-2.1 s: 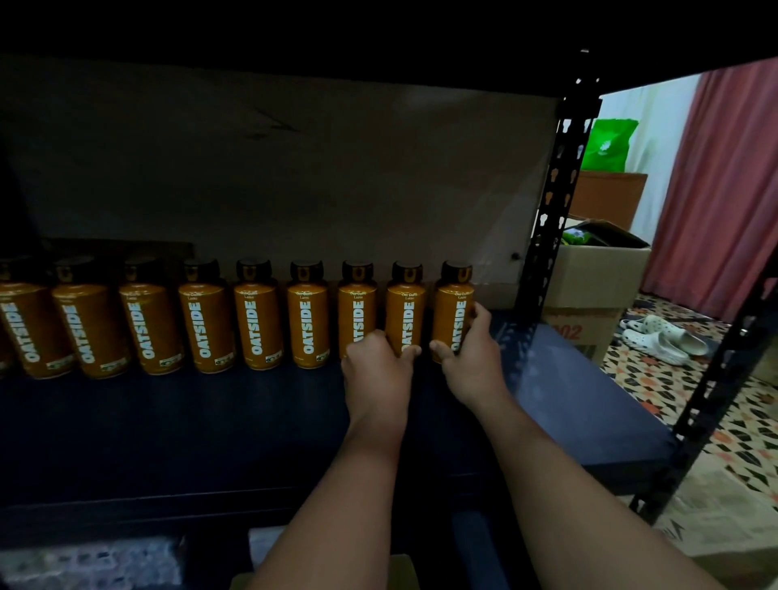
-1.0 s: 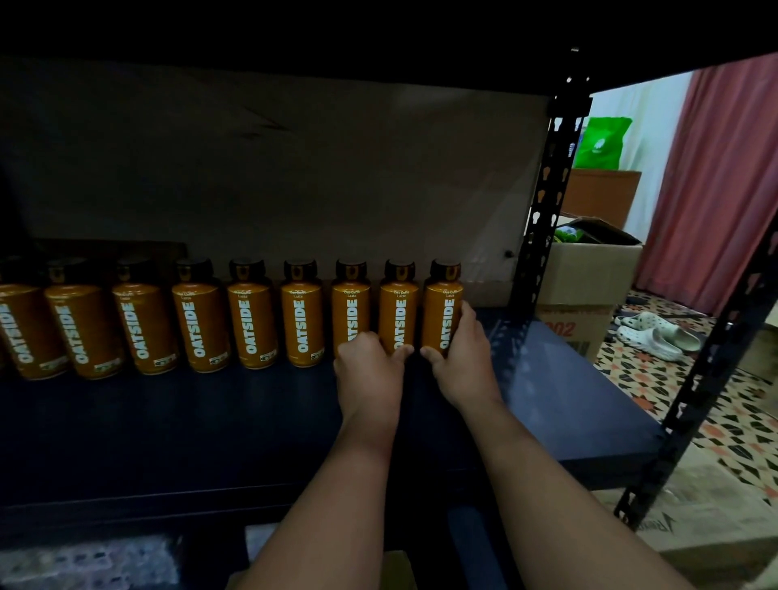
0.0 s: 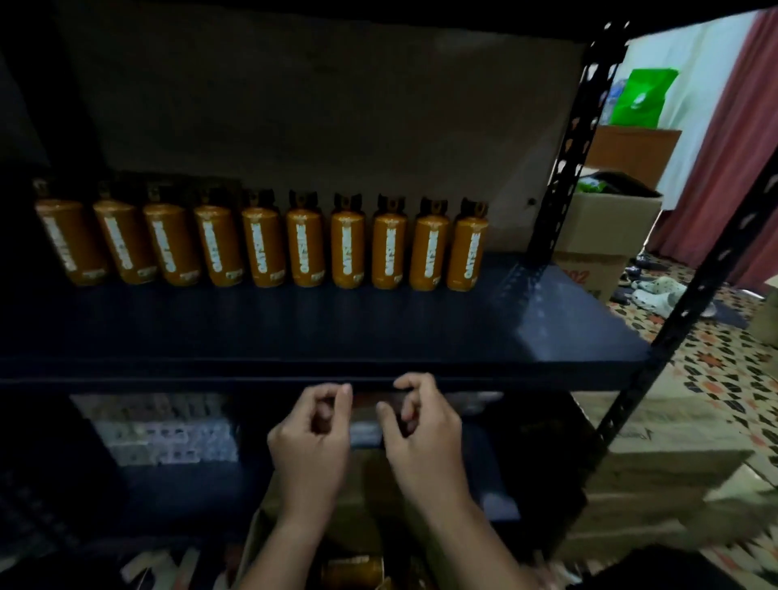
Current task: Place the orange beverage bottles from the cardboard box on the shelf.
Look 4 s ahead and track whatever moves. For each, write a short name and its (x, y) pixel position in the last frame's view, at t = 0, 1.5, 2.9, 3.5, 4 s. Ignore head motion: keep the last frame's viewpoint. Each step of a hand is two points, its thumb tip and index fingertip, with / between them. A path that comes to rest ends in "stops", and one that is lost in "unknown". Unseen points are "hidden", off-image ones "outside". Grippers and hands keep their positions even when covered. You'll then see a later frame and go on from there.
orange Oatside bottle: hidden outside (316, 283) (319, 267) (319, 269)
orange Oatside bottle: hidden outside (387, 283) (391, 270) (390, 269)
left hand: (344, 388)/(348, 397) (312, 585)/(286, 559) (344, 248)/(339, 240) (346, 282)/(315, 228) (336, 299)/(319, 243)
right hand: (381, 407)/(393, 392) outside (372, 269)/(389, 236) (372, 297)/(403, 230) (368, 295)/(393, 243)

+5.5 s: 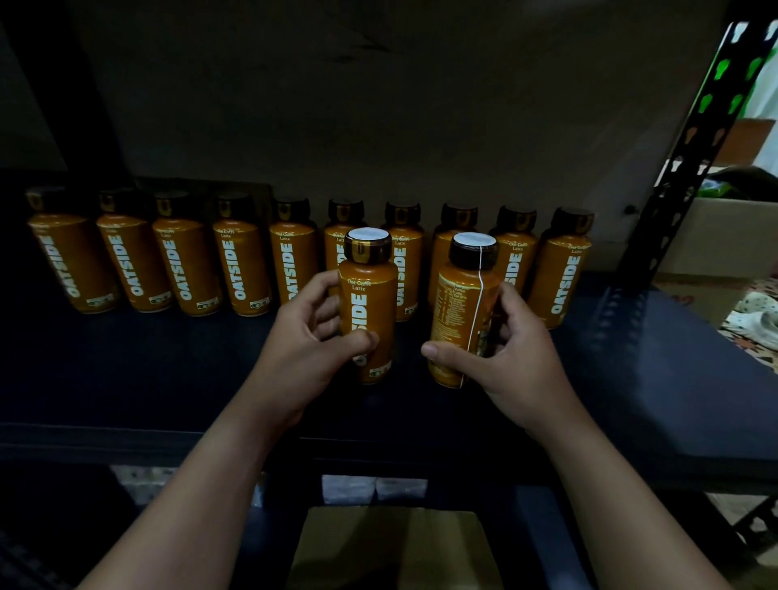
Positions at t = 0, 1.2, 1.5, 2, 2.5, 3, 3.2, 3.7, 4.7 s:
orange Oatside bottle: (367, 308) (370, 307) (373, 308) (382, 308) (492, 320) (654, 291) (649, 273) (620, 265) (626, 268)
orange Oatside bottle: (463, 311) (461, 310) (470, 310) (464, 310) (587, 327) (769, 342) (777, 338) (735, 319) (681, 276)
left hand: (368, 341)/(361, 281) (385, 344)/(364, 278) (387, 348)/(365, 280) (399, 344)/(371, 270) (506, 356)/(459, 273) (667, 321)/(633, 279) (659, 297)/(615, 257) (631, 284)/(580, 253) (635, 299)/(601, 285)
right hand: (428, 348)/(466, 276) (433, 367)/(463, 286) (422, 359)/(474, 271) (444, 362)/(477, 275) (557, 379)/(576, 293) (712, 380)/outside (720, 372)/outside (694, 356)/(762, 293) (661, 306)/(719, 259)

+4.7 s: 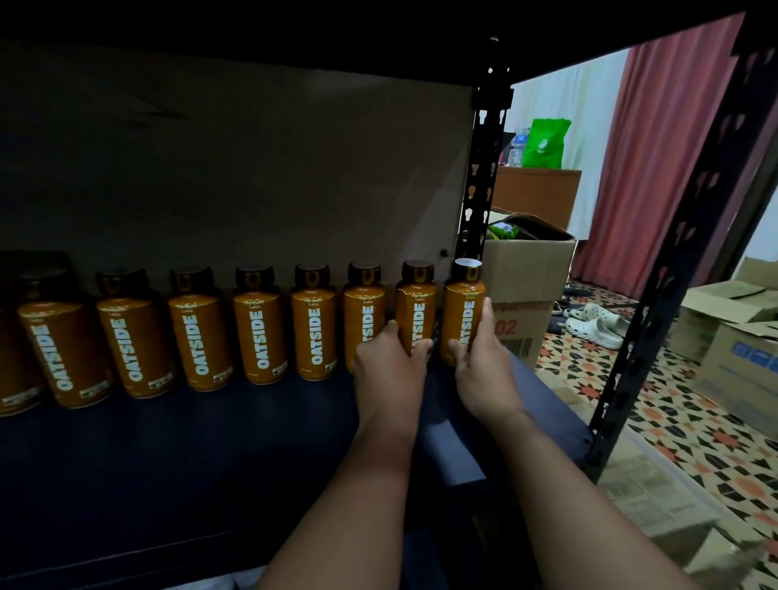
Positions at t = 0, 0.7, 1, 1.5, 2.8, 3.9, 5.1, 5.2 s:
left hand: (428, 337)/(404, 327) (425, 340)/(403, 334) (424, 339)/(400, 338) (382, 403)/(376, 445) outside outside outside outside
right hand: (454, 340)/(490, 294) (453, 343)/(492, 294) (452, 343)/(494, 294) (409, 421)/(427, 403) outside outside outside outside

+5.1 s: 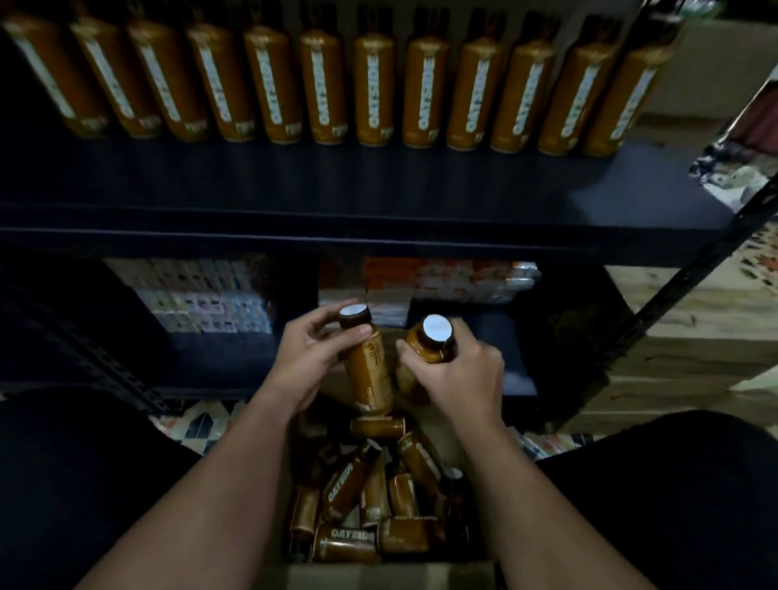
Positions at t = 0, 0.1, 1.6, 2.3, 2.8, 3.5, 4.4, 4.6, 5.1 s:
orange Oatside bottle: (366, 361) (365, 335) (359, 91) (364, 100) (363, 104) (372, 96) stops
orange Oatside bottle: (424, 354) (431, 321) (428, 110) (430, 111) (432, 111) (438, 108) (427, 101) stops
left hand: (371, 334)/(361, 303) (375, 299)/(363, 269) (379, 110)/(339, 32) (384, 130)/(348, 60) (377, 136)/(348, 72) (387, 129)/(360, 67) (373, 123)/(355, 72) (372, 124)/(353, 76) (355, 108)/(335, 67)
right hand: (400, 343)/(433, 336) (401, 305)/(437, 299) (396, 137)/(452, 48) (401, 161)/(437, 73) (401, 164)/(438, 81) (406, 157)/(454, 73) (401, 147)/(453, 69) (400, 148)/(455, 70) (402, 153)/(469, 76)

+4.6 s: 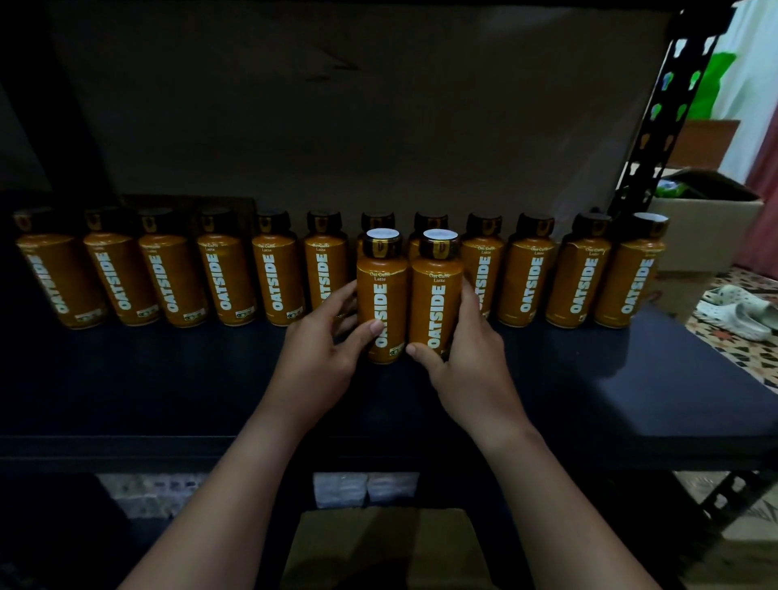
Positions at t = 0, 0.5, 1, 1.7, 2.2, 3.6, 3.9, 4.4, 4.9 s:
orange Oatside bottle: hidden hidden hidden outside outside (320, 462) (316, 345) (319, 326) (323, 323)
orange Oatside bottle: hidden hidden outside outside outside (494, 483) (499, 363) (492, 332) (493, 328)
left hand: (377, 323)/(357, 274) (359, 312)/(339, 270) (352, 469)/(344, 483) outside outside (365, 464)/(313, 344) (362, 340)/(317, 240) (360, 331)/(297, 232) (350, 360)/(311, 278)
right hand: (408, 343)/(459, 268) (410, 349)/(474, 273) (398, 494)/(399, 450) outside outside (462, 459)/(508, 389) (466, 324)/(526, 276) (450, 318)/(518, 261) (451, 345)/(532, 266)

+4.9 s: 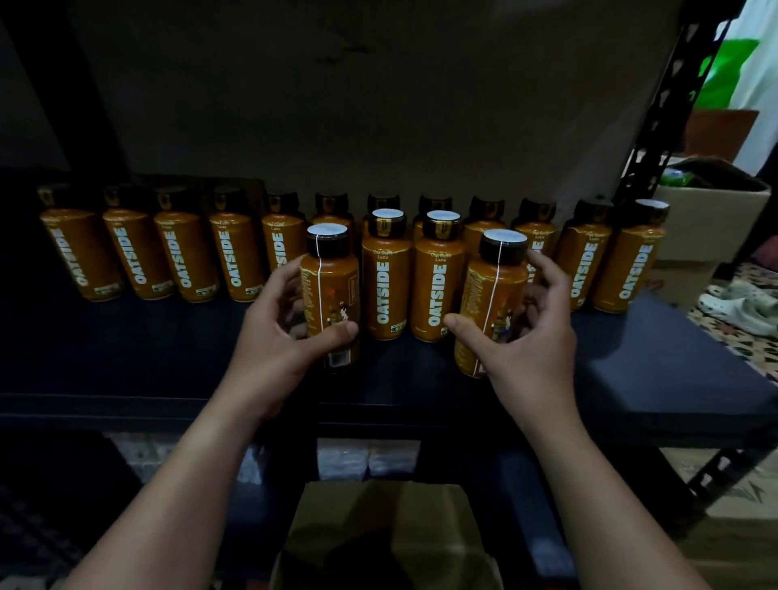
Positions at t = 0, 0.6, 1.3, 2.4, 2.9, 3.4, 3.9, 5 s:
left hand: (354, 332)/(318, 254) (369, 332)/(311, 252) (362, 327)/(314, 261) (351, 312)/(313, 252) (346, 309)/(312, 252) (351, 310)/(296, 246) (331, 416)/(316, 397) outside
right hand: (450, 320)/(531, 247) (463, 336)/(515, 259) (458, 342)/(501, 272) (443, 327)/(501, 265) (442, 325)/(501, 265) (442, 331)/(521, 259) (429, 443)/(476, 374) outside

